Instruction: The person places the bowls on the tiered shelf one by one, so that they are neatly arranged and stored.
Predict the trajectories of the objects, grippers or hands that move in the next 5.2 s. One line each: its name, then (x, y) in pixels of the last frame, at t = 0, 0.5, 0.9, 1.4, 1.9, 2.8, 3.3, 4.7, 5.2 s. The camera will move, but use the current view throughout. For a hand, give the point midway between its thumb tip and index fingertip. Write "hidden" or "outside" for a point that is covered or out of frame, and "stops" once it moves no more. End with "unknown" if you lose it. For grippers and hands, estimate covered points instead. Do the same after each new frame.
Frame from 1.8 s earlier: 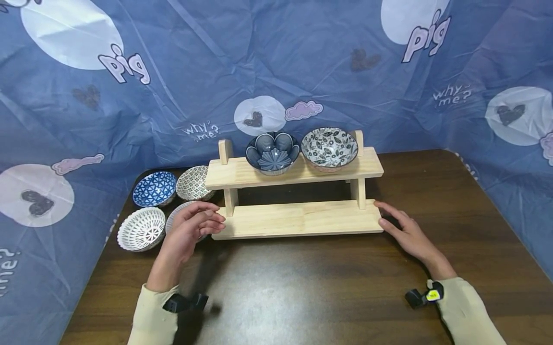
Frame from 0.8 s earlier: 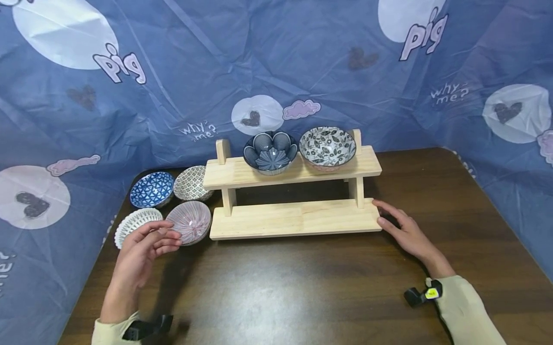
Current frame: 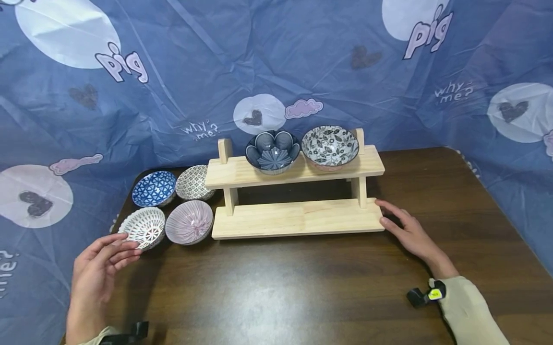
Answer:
white scalloped patterned bowl: (142, 229) (142, 229) (142, 229) (142, 229) (142, 229) (141, 229) (139, 230) (137, 214) (149, 204)
left hand: (129, 235) (112, 241) (112, 241) (123, 236) (130, 232) (131, 230) (128, 232) (123, 217) (134, 205)

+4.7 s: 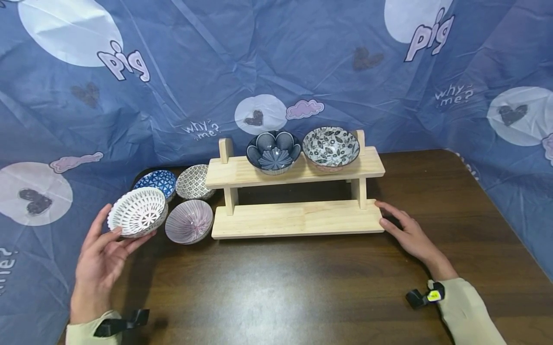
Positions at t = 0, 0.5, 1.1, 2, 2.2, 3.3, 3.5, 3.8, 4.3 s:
white scalloped patterned bowl: (137, 213) (150, 203) (174, 190) (205, 174) (209, 172) (218, 163) stops
left hand: (123, 215) (134, 203) (156, 189) (186, 172) (190, 170) (198, 162) stops

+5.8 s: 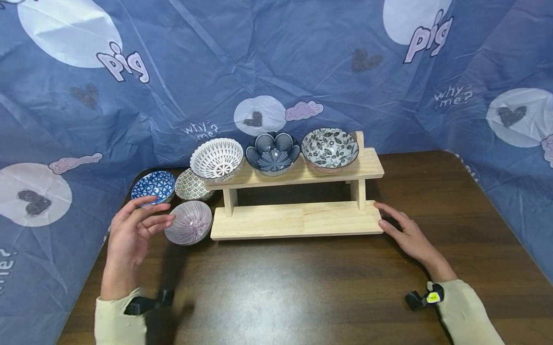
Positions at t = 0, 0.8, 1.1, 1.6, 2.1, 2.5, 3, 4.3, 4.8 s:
left hand: (158, 199) (150, 219) (163, 221) (172, 217) (176, 214) (177, 216) (174, 217) (171, 212) (181, 213)

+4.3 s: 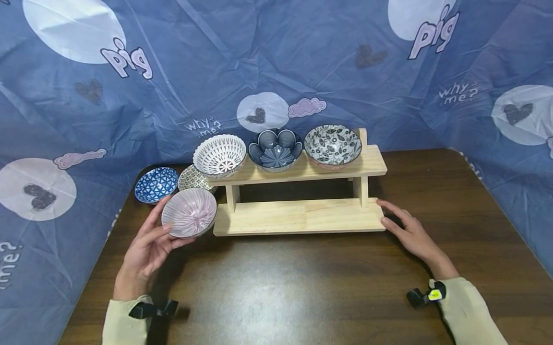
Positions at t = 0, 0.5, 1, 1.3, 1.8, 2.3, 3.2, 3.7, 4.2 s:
pink striped bowl: (189, 214) (200, 215) (218, 213) (227, 211) (239, 210) (252, 207) (283, 207) (299, 210) (315, 210)
left hand: (174, 208) (184, 210) (201, 207) (210, 205) (222, 202) (234, 200) (262, 199) (278, 201) (292, 201)

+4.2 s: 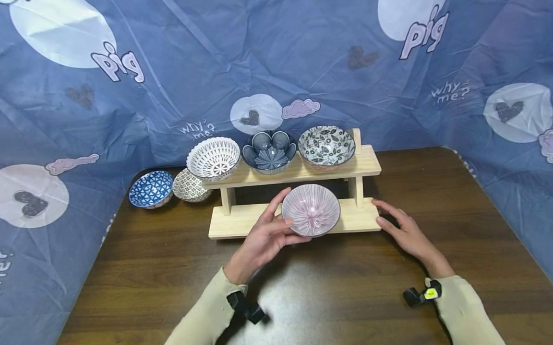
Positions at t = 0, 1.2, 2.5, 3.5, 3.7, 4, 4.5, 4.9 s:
pink striped bowl: (310, 211) (335, 209) stops
left hand: (287, 203) (310, 202) (303, 200) (259, 212) (245, 215) (224, 218) (192, 215) (169, 213)

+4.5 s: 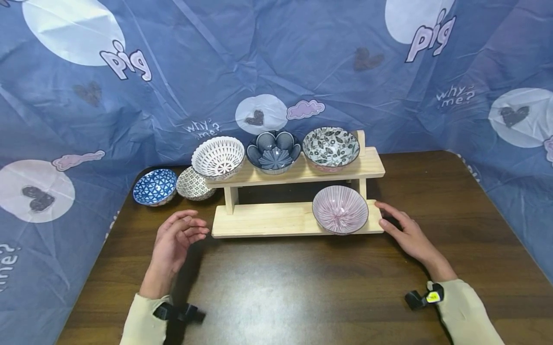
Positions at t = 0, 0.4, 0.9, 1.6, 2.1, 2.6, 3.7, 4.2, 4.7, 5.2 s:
blue and white geometric bowl: (156, 188) (156, 188) (156, 188) (156, 188) (155, 188) (155, 188) (150, 190) (145, 194) (147, 198) (153, 201)
left hand: (195, 214) (172, 211) (158, 211) (152, 198) (149, 194) (148, 193) (144, 195) (137, 200) (137, 202) (142, 203)

